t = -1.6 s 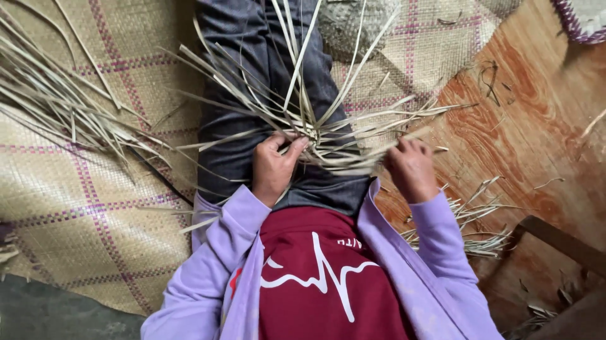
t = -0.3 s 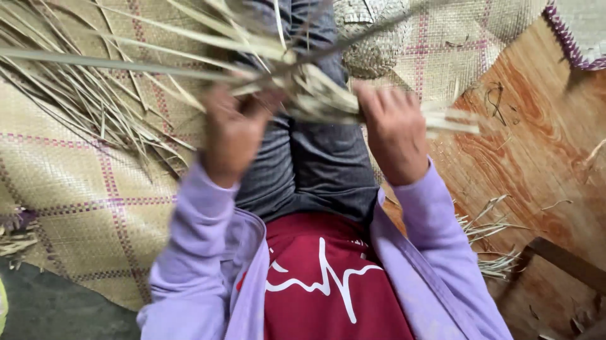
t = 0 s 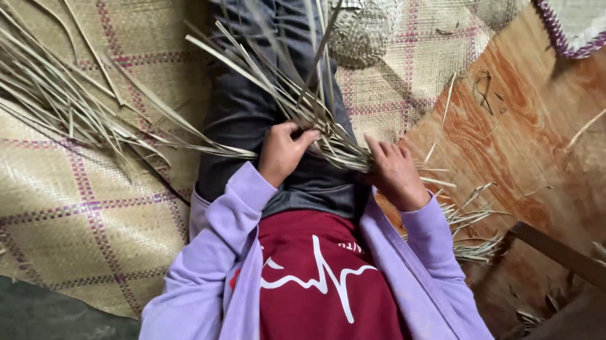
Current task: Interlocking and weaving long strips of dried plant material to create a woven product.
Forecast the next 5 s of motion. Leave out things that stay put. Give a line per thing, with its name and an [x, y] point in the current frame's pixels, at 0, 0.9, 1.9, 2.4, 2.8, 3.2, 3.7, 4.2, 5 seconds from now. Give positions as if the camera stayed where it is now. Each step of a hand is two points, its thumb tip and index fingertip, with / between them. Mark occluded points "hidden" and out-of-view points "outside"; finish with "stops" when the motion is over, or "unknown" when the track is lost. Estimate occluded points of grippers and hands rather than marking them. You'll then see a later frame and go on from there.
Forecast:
left hand: [320, 131]/[312, 134] [318, 140]/[315, 132] [318, 127]/[317, 135] [318, 133]/[317, 142] [319, 141]/[317, 140] [315, 144]/[314, 136] [320, 142]/[318, 136] stops
right hand: [367, 175]/[367, 137] [333, 136]/[333, 130] [401, 142]/[408, 140] [319, 162]/[350, 98] [326, 143]/[323, 137] [314, 148]/[320, 136] [410, 118]/[418, 117] [352, 133]/[346, 134] [332, 146]/[342, 154]

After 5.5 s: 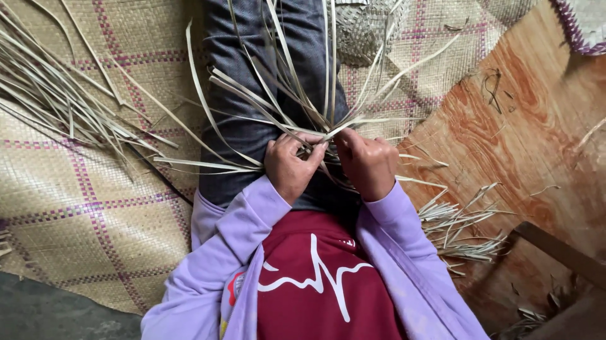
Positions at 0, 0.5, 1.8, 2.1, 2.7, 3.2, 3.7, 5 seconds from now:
partly woven bundle of dried strips: [327, 137] [327, 135] [328, 137] [325, 134] [320, 128] [325, 140] [318, 138] [314, 153]
left hand: [324, 146]/[321, 142] [324, 148]/[321, 142] [324, 143]/[315, 140] [319, 134]/[314, 133] [317, 114]/[304, 117] outside [302, 155]/[290, 145] [303, 166]/[301, 152]
right hand: [341, 136]/[341, 136] [352, 134]/[347, 132] [317, 178]/[347, 127] [328, 158]/[343, 133] [328, 151]/[326, 137] [333, 157]/[337, 143] [335, 161]/[338, 145] [343, 161]/[331, 142]

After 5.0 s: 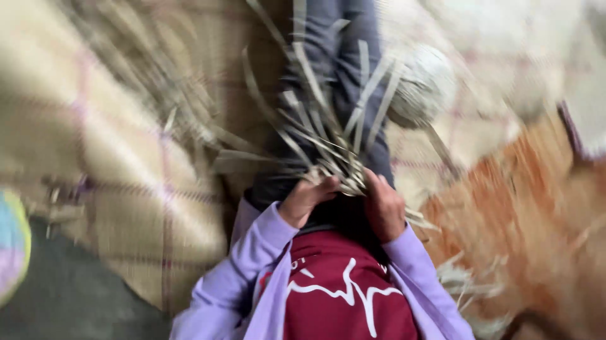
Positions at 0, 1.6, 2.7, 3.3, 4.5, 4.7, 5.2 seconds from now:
partly woven bundle of dried strips: [346, 175] [342, 155] [349, 147] [354, 148] [353, 146] [354, 146] [351, 142]
right hand: [368, 191]/[364, 169] [359, 172]/[366, 146] [412, 239]/[451, 187] [381, 165]/[380, 156] [365, 161]/[366, 151] [370, 161]/[369, 151] [376, 165]/[375, 155]

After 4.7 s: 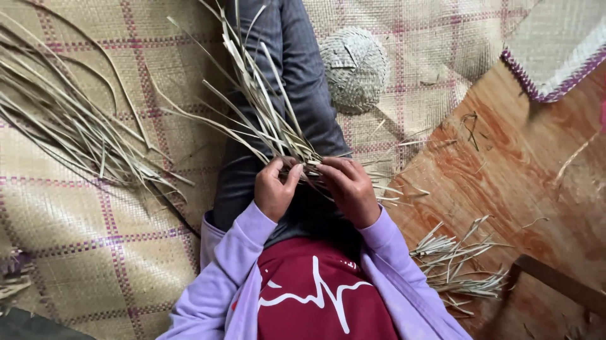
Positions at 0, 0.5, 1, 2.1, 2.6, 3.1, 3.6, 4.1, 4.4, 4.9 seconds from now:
single dried plant strip: hidden hidden hidden hidden hidden hidden [105, 102] [205, 99] [337, 167] [351, 165]
left hand: [302, 167]/[297, 166] [295, 157]/[295, 162] [284, 167]/[276, 160] [354, 239]/[367, 237] [278, 336]/[270, 330] [140, 223]/[135, 206] [168, 136]/[168, 142] [202, 214]/[208, 215] [279, 204]/[284, 206] [277, 191]/[280, 193]
right hand: [322, 174]/[317, 167] [327, 178]/[322, 170] [346, 221]/[335, 212] [440, 197]/[444, 194] [329, 239]/[318, 230] [212, 207]/[213, 203] [196, 216]/[197, 210] [205, 215]/[203, 216] [402, 119]/[400, 123] [452, 111]/[467, 112]

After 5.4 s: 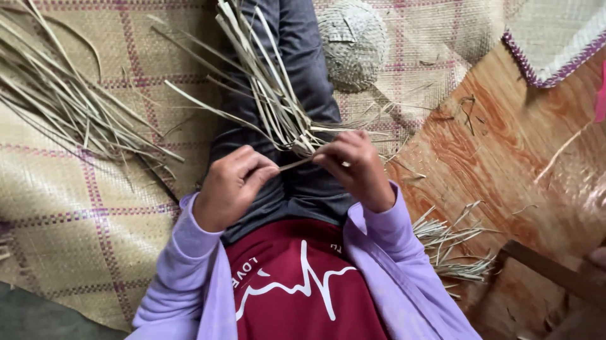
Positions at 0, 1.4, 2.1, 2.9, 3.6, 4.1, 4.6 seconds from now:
single dried plant strip: [301, 161] [290, 132] hidden hidden hidden hidden hidden
left hand: [274, 168]/[274, 172] [223, 159]/[222, 158] [87, 159]/[83, 158] [144, 112]/[146, 118] [121, 121]/[124, 121] [147, 118]/[143, 123] [82, 118]/[88, 120]
right hand: [314, 156]/[314, 155] [366, 94]/[374, 96] [259, 225]/[249, 223] [251, 201]/[246, 197] [253, 194]/[249, 192] stops

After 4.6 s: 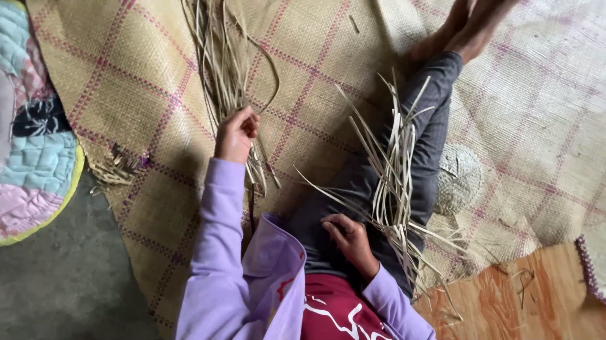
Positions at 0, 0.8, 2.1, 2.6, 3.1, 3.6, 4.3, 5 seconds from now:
single dried plant strip: hidden [310, 42] [290, 57] stops
single dried plant strip: hidden hidden hidden hidden [245, 61] [301, 167] [498, 242] [413, 231]
left hand: [250, 106]/[251, 109] [291, 105]/[289, 102] [243, 147]/[246, 145] [245, 142]/[243, 145] [250, 150]/[250, 155] [319, 238]/[318, 244] [363, 283]/[364, 281] [365, 237]/[366, 238]
right hand: [324, 224]/[322, 220] [325, 227]/[321, 223] [327, 220]/[324, 216] [326, 217]/[323, 214] [326, 223]/[322, 219] [343, 259]/[348, 251] [377, 272]/[377, 273] [474, 226]/[471, 231]

